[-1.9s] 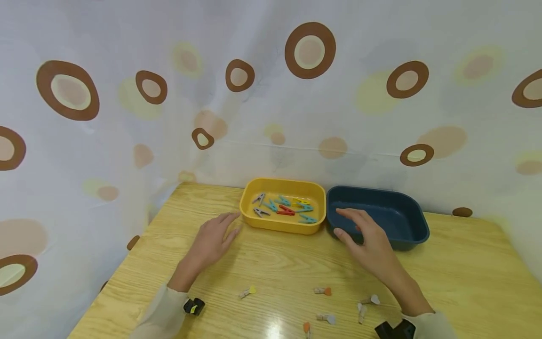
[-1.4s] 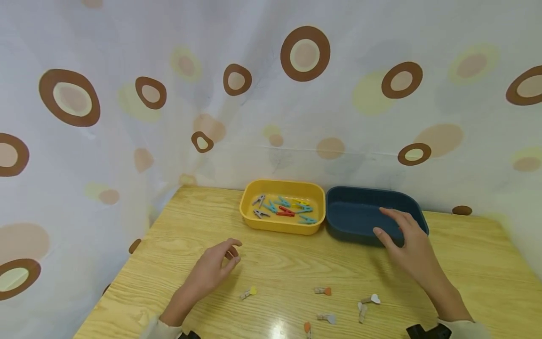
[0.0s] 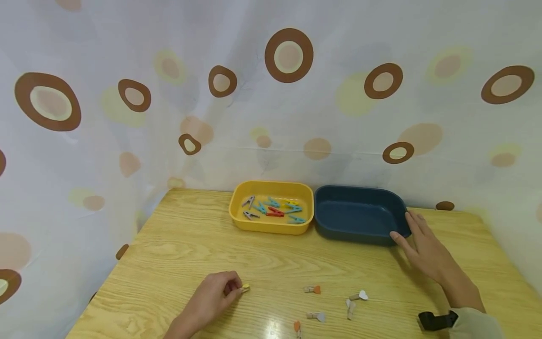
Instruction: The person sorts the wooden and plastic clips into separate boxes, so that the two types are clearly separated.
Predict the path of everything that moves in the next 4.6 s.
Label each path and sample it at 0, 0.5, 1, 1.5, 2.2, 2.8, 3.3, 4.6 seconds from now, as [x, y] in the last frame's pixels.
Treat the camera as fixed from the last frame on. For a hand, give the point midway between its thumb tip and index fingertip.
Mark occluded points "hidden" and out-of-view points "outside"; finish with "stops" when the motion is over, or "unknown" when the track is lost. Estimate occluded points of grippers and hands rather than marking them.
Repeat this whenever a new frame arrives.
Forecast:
wooden clip with yellow heart: [243, 288] [244, 274] [252, 265] [265, 256] [292, 233] [317, 216] [336, 209] [346, 219]
left hand: [252, 287] [254, 271] [257, 262] [270, 255] [295, 234] [319, 215] [337, 209] [346, 215]

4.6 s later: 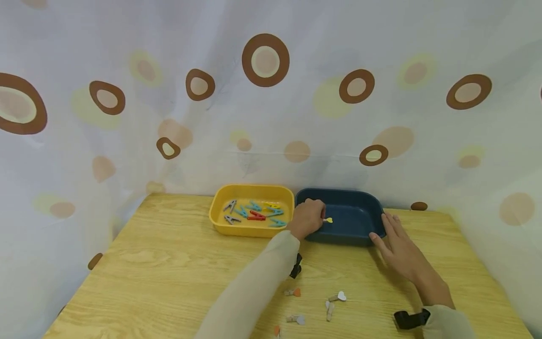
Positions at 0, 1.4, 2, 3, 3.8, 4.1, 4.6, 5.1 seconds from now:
wooden clip with orange heart: [293, 293] [293, 293] [293, 293] [296, 283] [329, 225] [340, 217] [344, 217] [345, 217]
left hand: [326, 217] [310, 256] [298, 286] [300, 279] [333, 226] [341, 217] [345, 216] [347, 216]

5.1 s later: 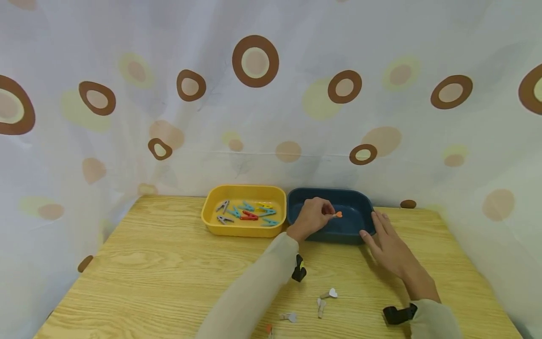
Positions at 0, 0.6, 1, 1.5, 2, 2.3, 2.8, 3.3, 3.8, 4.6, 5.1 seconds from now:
wooden clip with pale lavender heart: [289, 317] [289, 317] [289, 317] [289, 317] [289, 317] [289, 317] [289, 317] [290, 317] [291, 307] [290, 244] [297, 223]
left hand: [338, 214] [339, 215] [337, 213] [336, 211] [328, 226] [314, 251] [302, 296] [293, 314] [293, 303] [294, 244] [299, 222]

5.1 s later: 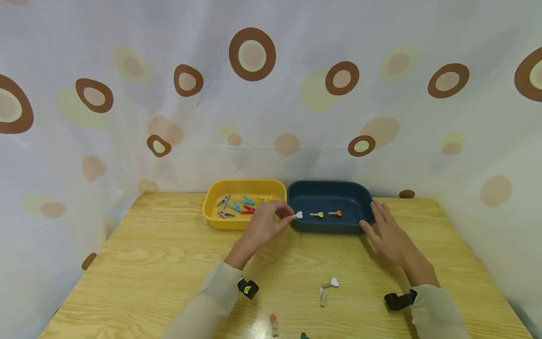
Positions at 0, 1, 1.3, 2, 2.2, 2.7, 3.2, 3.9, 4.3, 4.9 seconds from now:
wooden clip with pale lavender heart: [296, 216] [311, 199] [316, 199] [320, 204] stops
left hand: [299, 215] [313, 200] [318, 198] [321, 202] [321, 204] [321, 203] [326, 201] [316, 223] [297, 238] [286, 275]

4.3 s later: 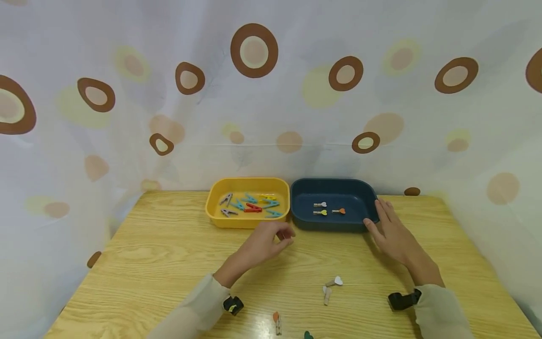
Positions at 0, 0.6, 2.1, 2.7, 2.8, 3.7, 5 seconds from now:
wooden clip with orange heart: [277, 322] [277, 322] [284, 305] [281, 277] [280, 275] [295, 238] [328, 201]
left hand: [300, 237] [289, 274] [294, 303] [291, 276] [290, 274] [304, 237] [330, 201]

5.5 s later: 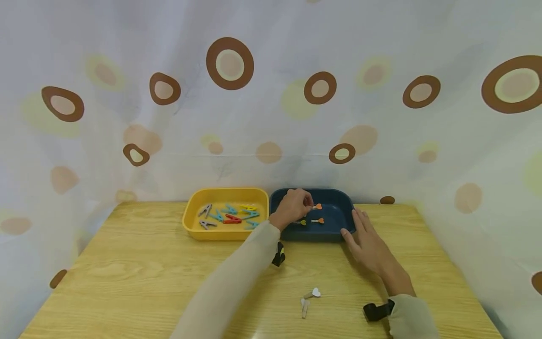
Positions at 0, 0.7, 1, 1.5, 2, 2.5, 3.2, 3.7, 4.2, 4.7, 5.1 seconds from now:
wooden clip with dark green heart: outside outside outside outside outside outside outside outside outside [276, 305] [277, 264]
left hand: [317, 206] [320, 211] [319, 210] [313, 205] [311, 216] [294, 246] [285, 310] outside [281, 335] [279, 300] [280, 262]

